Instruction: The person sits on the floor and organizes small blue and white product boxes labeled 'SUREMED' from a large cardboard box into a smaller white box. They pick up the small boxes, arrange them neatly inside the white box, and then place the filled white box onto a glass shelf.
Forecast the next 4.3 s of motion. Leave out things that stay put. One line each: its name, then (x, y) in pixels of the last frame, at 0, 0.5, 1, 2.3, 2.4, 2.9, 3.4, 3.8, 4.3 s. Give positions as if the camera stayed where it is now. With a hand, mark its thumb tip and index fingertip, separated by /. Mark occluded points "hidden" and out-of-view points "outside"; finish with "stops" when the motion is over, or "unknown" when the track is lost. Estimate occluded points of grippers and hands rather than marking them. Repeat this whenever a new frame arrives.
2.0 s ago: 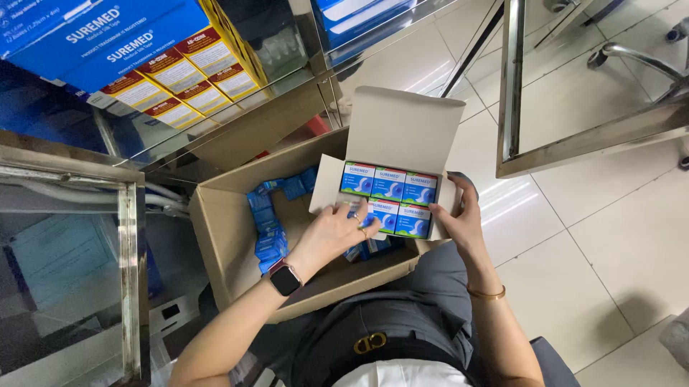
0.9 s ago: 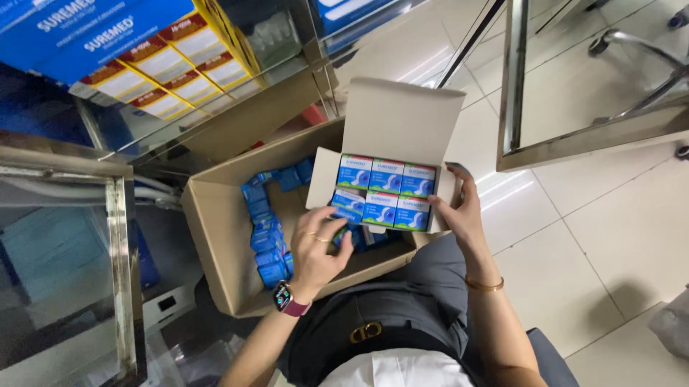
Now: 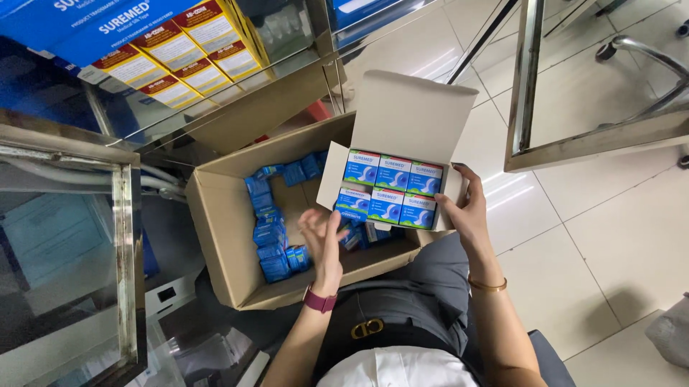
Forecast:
left hand: (332, 214)/(314, 211) (350, 206)/(346, 198) (349, 217)/(296, 211) (357, 216)/(342, 221) (343, 215)/(317, 214) (352, 206)/(341, 195) (285, 207)/(291, 195) (284, 225)/(262, 209) (283, 226)/(260, 207)

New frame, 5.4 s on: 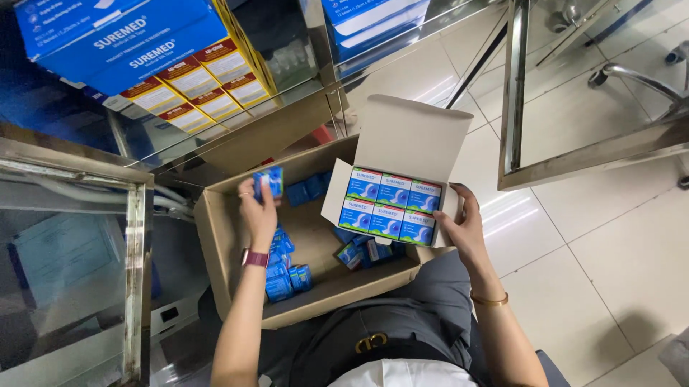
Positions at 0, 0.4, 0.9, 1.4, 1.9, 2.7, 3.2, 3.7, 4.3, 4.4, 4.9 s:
small blue SUREMED tape box: (269, 183) (402, 207) (423, 197) (430, 196) stops
small blue SUREMED tape box: hidden hidden hidden hidden hidden (316, 252) (403, 230) (418, 232) (422, 228) stops
left hand: (269, 186)/(258, 180) (402, 221)/(389, 198) (411, 210)/(402, 190) (388, 202)/(387, 188) (324, 202)/(324, 195) (314, 263)/(310, 234) (406, 253)/(399, 207) (427, 242)/(405, 214) (297, 214)/(299, 225) (311, 209)/(310, 206) (335, 240)/(340, 230)

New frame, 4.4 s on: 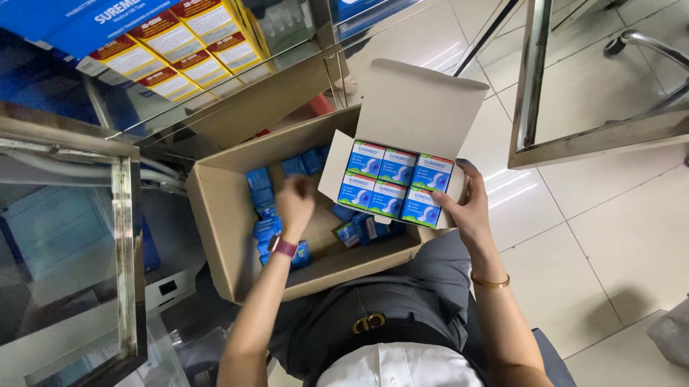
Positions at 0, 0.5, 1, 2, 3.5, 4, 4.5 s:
small blue SUREMED tape box: hidden (344, 214) (276, 180) (404, 165) (399, 162) stops
small blue SUREMED tape box: hidden hidden hidden hidden (300, 172) (296, 192) (387, 199)
left hand: (309, 185)/(308, 181) (334, 216)/(340, 205) (291, 193)/(245, 160) (407, 186)/(389, 149) (293, 178)/(287, 172) (284, 190)/(290, 165) (379, 190)/(367, 178)

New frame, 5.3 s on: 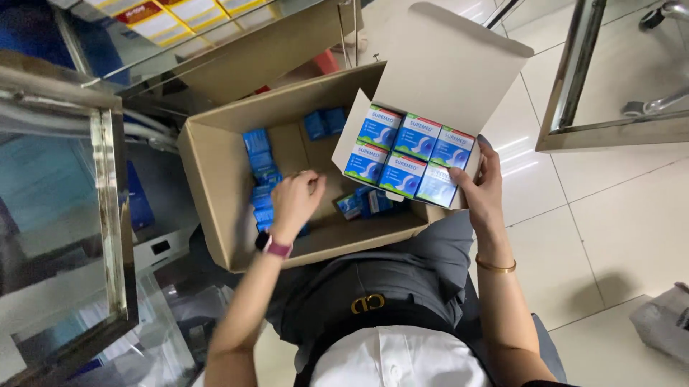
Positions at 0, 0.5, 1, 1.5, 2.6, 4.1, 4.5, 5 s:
small blue SUREMED tape box: hidden hidden (279, 150) (376, 161) (374, 137) (379, 120) stops
small blue SUREMED tape box: (348, 205) (348, 205) (348, 205) hidden hidden (341, 202) (339, 196) (363, 160)
left hand: (319, 171)/(314, 175) (353, 186)/(359, 173) (271, 159)/(244, 138) (387, 176)/(368, 150) (363, 171)/(370, 140) (342, 205)/(337, 200) (328, 207)/(325, 187) (360, 173)/(340, 167)
right hand: (452, 169)/(476, 142) (448, 168)/(470, 141) (450, 167)/(470, 141) (450, 169)/(468, 143) stops

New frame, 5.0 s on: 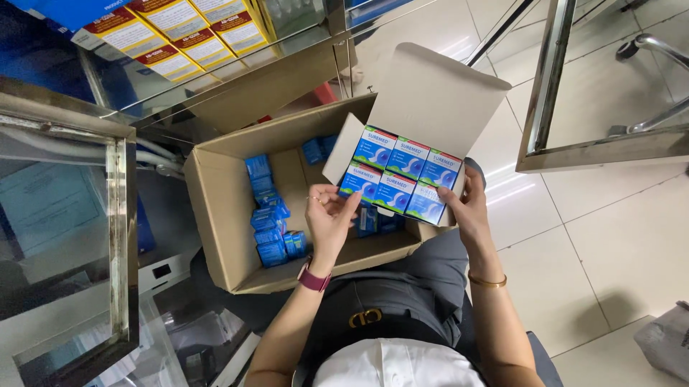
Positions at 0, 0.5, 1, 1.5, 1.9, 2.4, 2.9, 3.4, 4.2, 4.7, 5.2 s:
left hand: (356, 196)/(337, 190) (355, 190)/(346, 173) (343, 180)/(351, 168) (352, 185)/(328, 172) (379, 204)/(348, 171) (370, 202)/(340, 172) (374, 198)/(341, 172) (388, 207)/(335, 175) (374, 192)/(362, 179) (333, 190)/(309, 176) (377, 208)/(373, 204)
right hand: (441, 189)/(456, 166) (442, 189)/(457, 166) (485, 194)/(471, 180) (435, 174)/(449, 157) (437, 192)/(445, 173) (386, 205)/(370, 179) (386, 204)/(371, 183) (420, 223)/(409, 161) (411, 214)/(408, 161) (405, 227)/(409, 160) (408, 193)/(409, 163)

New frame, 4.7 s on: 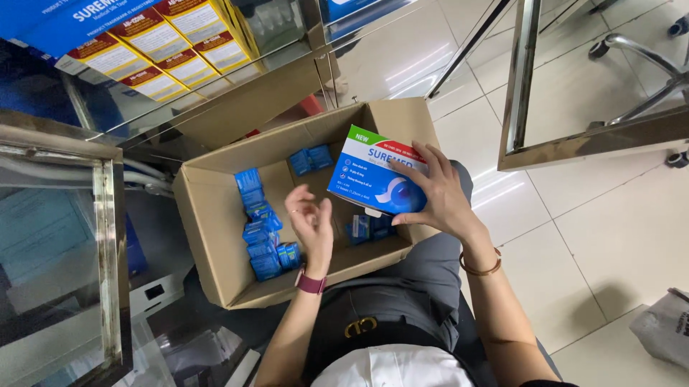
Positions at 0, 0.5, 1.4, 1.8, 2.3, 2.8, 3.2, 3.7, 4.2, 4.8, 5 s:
blue and white SUREMED display box: (382, 173) (381, 177) (382, 178) (382, 177) (380, 177) (347, 203) (303, 210) (296, 216) (291, 211) (202, 241) (203, 241)
SUREMED display box with loose flaps: (361, 9) (361, 9) (361, 9) (361, 9) (361, 9) (361, 9) (361, 9) outside outside (318, 206) (310, 214)
left hand: (320, 199)/(296, 187) (364, 214)/(360, 211) (369, 211)/(360, 214) (375, 212)/(350, 200) (348, 199)/(316, 184) (312, 217)/(316, 210) (270, 238)/(274, 229) (268, 241)/(266, 231) (264, 243)/(266, 235) (185, 290)/(188, 278) (185, 292)/(188, 277)
right hand: (392, 231)/(392, 166) (393, 198)/(392, 169) (393, 197)/(392, 168) (391, 203)/(393, 168) (399, 225)/(396, 167) (383, 244)/(371, 157) outside (372, 17)/outside (418, 17)/outside (355, 201)/(334, 180) (319, 217)/(304, 199)

